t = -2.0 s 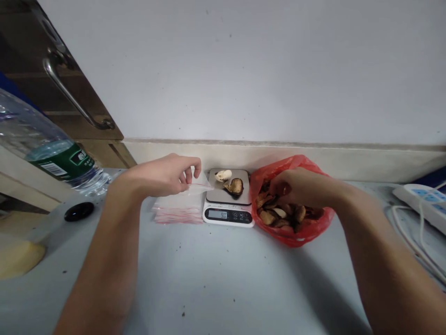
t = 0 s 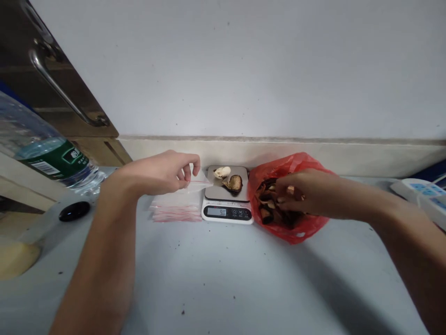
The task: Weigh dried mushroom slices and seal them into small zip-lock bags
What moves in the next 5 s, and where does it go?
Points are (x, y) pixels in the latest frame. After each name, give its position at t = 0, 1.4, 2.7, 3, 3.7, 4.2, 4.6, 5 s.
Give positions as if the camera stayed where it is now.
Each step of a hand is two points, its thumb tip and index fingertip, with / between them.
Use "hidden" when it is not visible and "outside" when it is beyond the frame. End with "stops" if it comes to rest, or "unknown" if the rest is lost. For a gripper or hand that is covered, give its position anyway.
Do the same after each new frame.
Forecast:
small clear zip-lock bag: (194, 187) (187, 190) (188, 180) (190, 180) (193, 182) (193, 180) stops
cream and brown dried mushroom slices: (229, 180) (229, 180) (223, 177) (221, 177) (230, 171) (222, 147) (212, 155) (203, 163)
left hand: (181, 188)/(189, 181) (175, 189)/(189, 182) (193, 191)/(193, 158) unknown
right hand: (286, 203)/(289, 207) (238, 177)/(228, 181) (212, 189)/(218, 163) (211, 191)/(214, 173) (225, 181)/(219, 178) (204, 156)/(204, 148) (206, 151)/(197, 143) (196, 143)/(198, 161)

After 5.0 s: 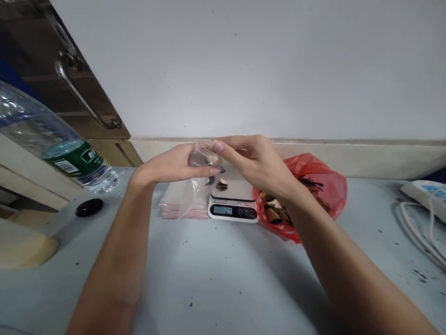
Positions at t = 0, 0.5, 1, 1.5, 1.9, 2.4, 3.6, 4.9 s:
small clear zip-lock bag: (199, 177) (193, 173) (193, 181) (216, 177) (242, 178) (243, 175) (235, 175) (268, 165)
cream and brown dried mushroom slices: (211, 162) (186, 182) (179, 194) (207, 197) (242, 202) (244, 193) (230, 191) (256, 188)
small dark mushroom slice: (222, 185) (229, 170) (236, 154) hidden hidden hidden hidden hidden
left hand: (226, 172)/(222, 161) (214, 162)/(206, 144) (218, 182)/(212, 163) (225, 170)/(239, 152) (236, 161)/(234, 154) (235, 152)/(229, 166) (223, 151)/(216, 162) (296, 119)/(290, 121)
right hand: (207, 142)/(208, 159) (217, 180)/(207, 175) (231, 161)/(231, 160) (241, 170)/(247, 168) (246, 151)/(269, 156) (249, 158)/(272, 157) (253, 157)/(260, 164) (279, 175)/(275, 177)

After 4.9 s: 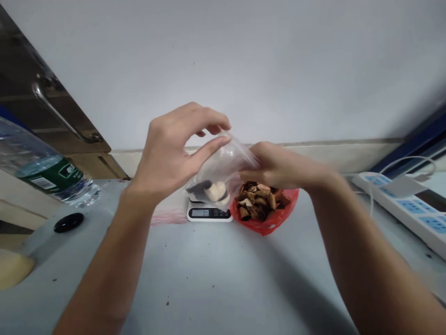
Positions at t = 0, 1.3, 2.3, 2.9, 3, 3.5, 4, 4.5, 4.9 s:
small clear zip-lock bag: (220, 171) hidden (294, 203) stops
handful of dried mushroom pieces: hidden hidden hidden hidden hidden (241, 156) (213, 189) (215, 191) (211, 185)
large tan mushroom slice: hidden hidden hidden hidden hidden (251, 150) (207, 173) (209, 172) (220, 157)
left hand: (229, 136)/(228, 137) (267, 201)/(264, 207) unknown
right hand: (236, 178)/(234, 180) (286, 192)/(278, 180) (255, 207)/(257, 199) (263, 183)/(259, 178) (263, 182)/(258, 179) (234, 163)/(230, 155) (203, 181)/(202, 179) (200, 181)/(203, 179) (209, 166)/(223, 168)

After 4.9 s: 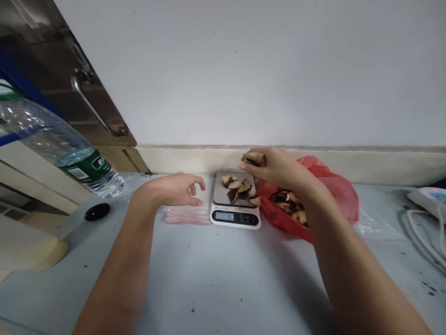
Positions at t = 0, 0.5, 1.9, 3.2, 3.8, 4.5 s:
large tan mushroom slice: (254, 158) (296, 186) hidden hidden hidden hidden
left hand: (202, 204)/(201, 192) (215, 208)/(214, 197) (199, 215)/(201, 198) (203, 211)/(203, 196) (207, 208)/(204, 195) (210, 206)/(207, 195)
right hand: (240, 167)/(257, 170) (287, 189)/(282, 190) (293, 199)/(294, 198) unknown

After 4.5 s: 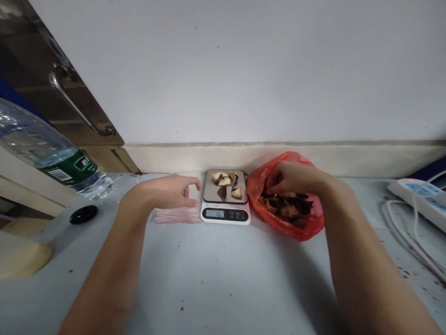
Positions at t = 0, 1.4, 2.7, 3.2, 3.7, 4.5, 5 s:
left hand: (199, 205)/(197, 194) (176, 211)/(184, 197) (183, 209)/(187, 194) stops
right hand: (272, 192)/(276, 194) (282, 191)/(278, 191) (273, 184)/(266, 183) (279, 199)/(275, 196) (272, 193)/(271, 191) (237, 169)/(240, 175) (283, 201)/(281, 201)

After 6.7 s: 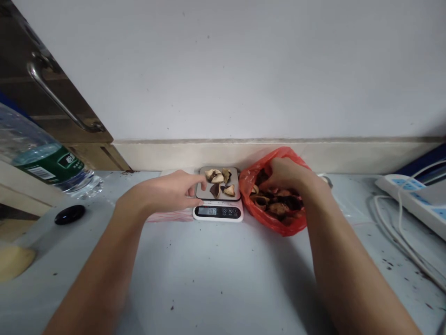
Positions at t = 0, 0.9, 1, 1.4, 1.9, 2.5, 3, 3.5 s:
small dark mushroom slice: hidden hidden hidden hidden hidden hidden (231, 193) (235, 167)
left hand: (201, 205)/(203, 197) (201, 204)/(198, 197) (201, 204)/(198, 197) (204, 204)/(202, 194) (204, 205)/(202, 196) (201, 204)/(200, 195) (192, 202)/(191, 194) (167, 205)/(173, 192)
right hand: (264, 187)/(269, 188) (268, 184)/(260, 173) (268, 181)/(260, 170) (270, 176)/(262, 169) (263, 201)/(265, 204) (225, 184)/(221, 191) (236, 196)/(234, 198) (230, 175)/(235, 168)

